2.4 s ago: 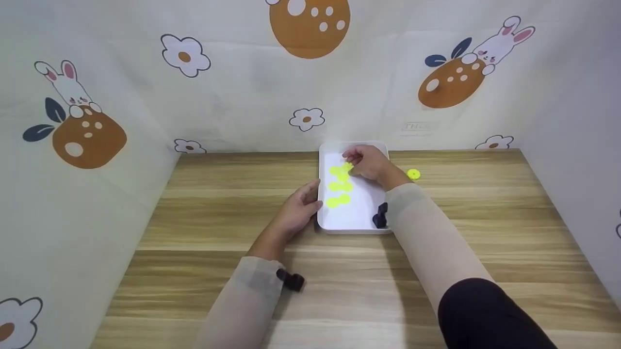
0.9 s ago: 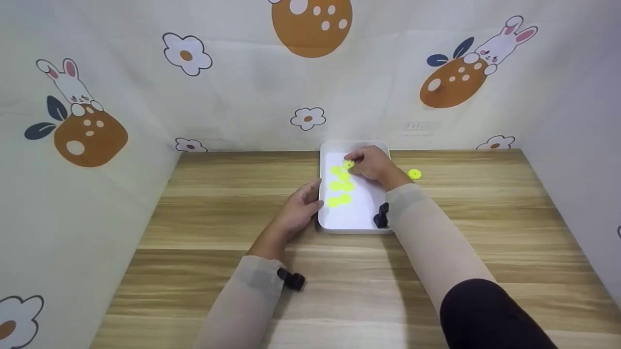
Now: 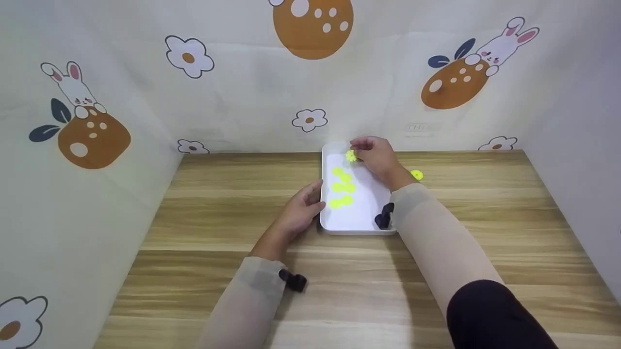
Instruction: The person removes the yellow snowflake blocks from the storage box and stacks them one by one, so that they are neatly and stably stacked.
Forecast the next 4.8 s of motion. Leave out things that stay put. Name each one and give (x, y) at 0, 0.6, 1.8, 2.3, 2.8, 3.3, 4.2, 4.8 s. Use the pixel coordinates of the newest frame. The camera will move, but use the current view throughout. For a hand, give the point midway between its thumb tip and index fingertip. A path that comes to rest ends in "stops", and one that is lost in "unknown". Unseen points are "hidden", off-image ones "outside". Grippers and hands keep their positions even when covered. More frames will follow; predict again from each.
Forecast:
yellow snowflake block: (351, 156) (361, 146) (415, 160) (420, 165) (420, 171) stops
right hand: (349, 151) (360, 141) (417, 154) (422, 161) (422, 167) stops

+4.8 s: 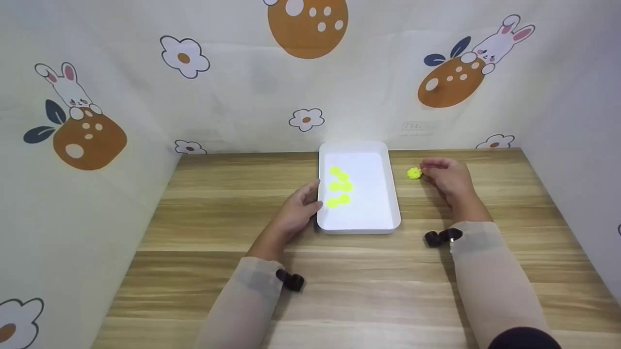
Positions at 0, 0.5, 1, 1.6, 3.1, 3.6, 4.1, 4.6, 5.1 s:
right hand: (419, 169) (414, 159) (379, 150) (342, 155) (340, 176) stops

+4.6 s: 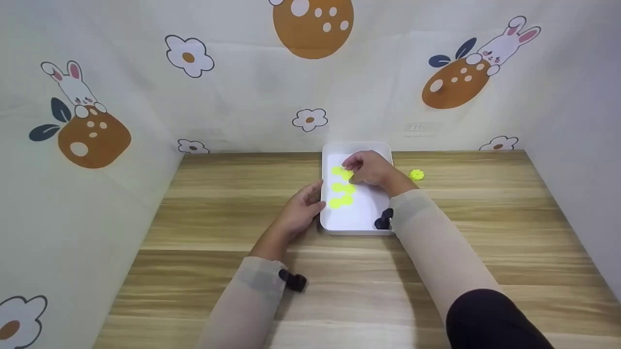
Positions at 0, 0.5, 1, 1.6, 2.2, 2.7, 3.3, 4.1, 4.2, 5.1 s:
yellow snowflake block: (347, 174) (349, 172) (349, 169) (347, 156) (365, 145) (394, 149) (414, 159) (418, 172) stops
right hand: (344, 178) (345, 175) (346, 170) (344, 151) (363, 139) (393, 144) (414, 155) (419, 167) (418, 167) (409, 157)

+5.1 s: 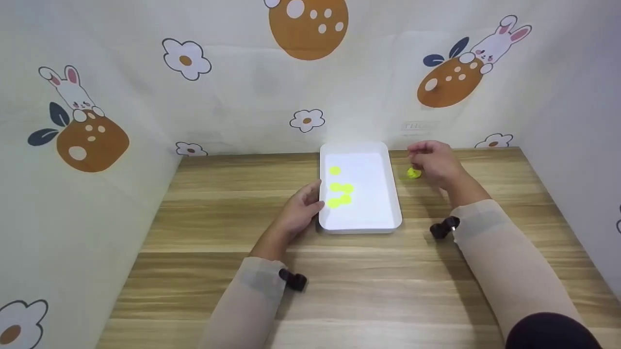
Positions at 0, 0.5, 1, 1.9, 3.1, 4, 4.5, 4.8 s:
right hand: (405, 156) (369, 153) (345, 153) (340, 178) (345, 190) stops

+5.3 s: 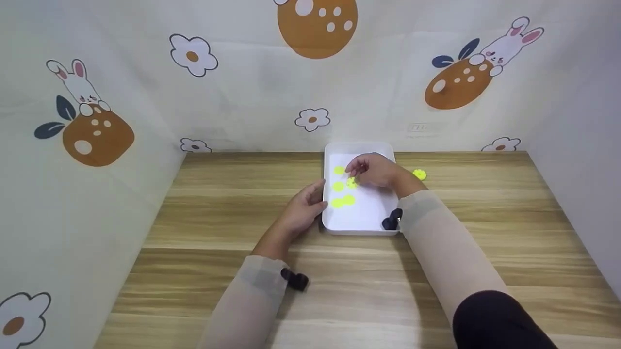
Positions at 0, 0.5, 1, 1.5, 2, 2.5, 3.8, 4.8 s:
yellow snowflake block: (352, 183) (352, 179) (357, 166) (382, 157) (409, 162) (421, 169) stops
right hand: (349, 180) (347, 173) (354, 160) (380, 151) (407, 155) (420, 163) (418, 161) (355, 156)

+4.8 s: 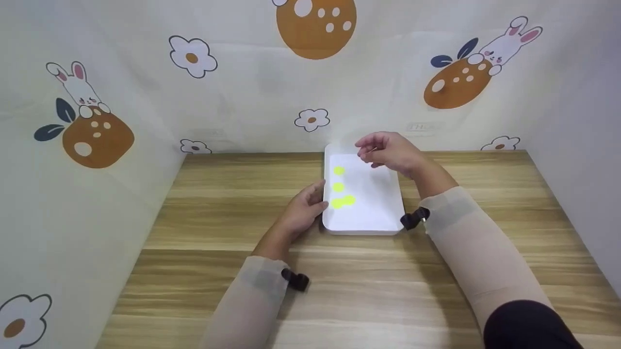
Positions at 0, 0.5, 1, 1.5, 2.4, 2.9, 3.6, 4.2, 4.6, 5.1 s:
yellow snowflake block: (349, 200) (349, 200) (349, 200) (349, 200) (349, 199) (351, 196) (352, 192) (355, 178) (368, 170) (397, 163)
right hand: (355, 156) (340, 175) (342, 192) (346, 199) (347, 201) (348, 199) (346, 189) (349, 173) (363, 164) (394, 155)

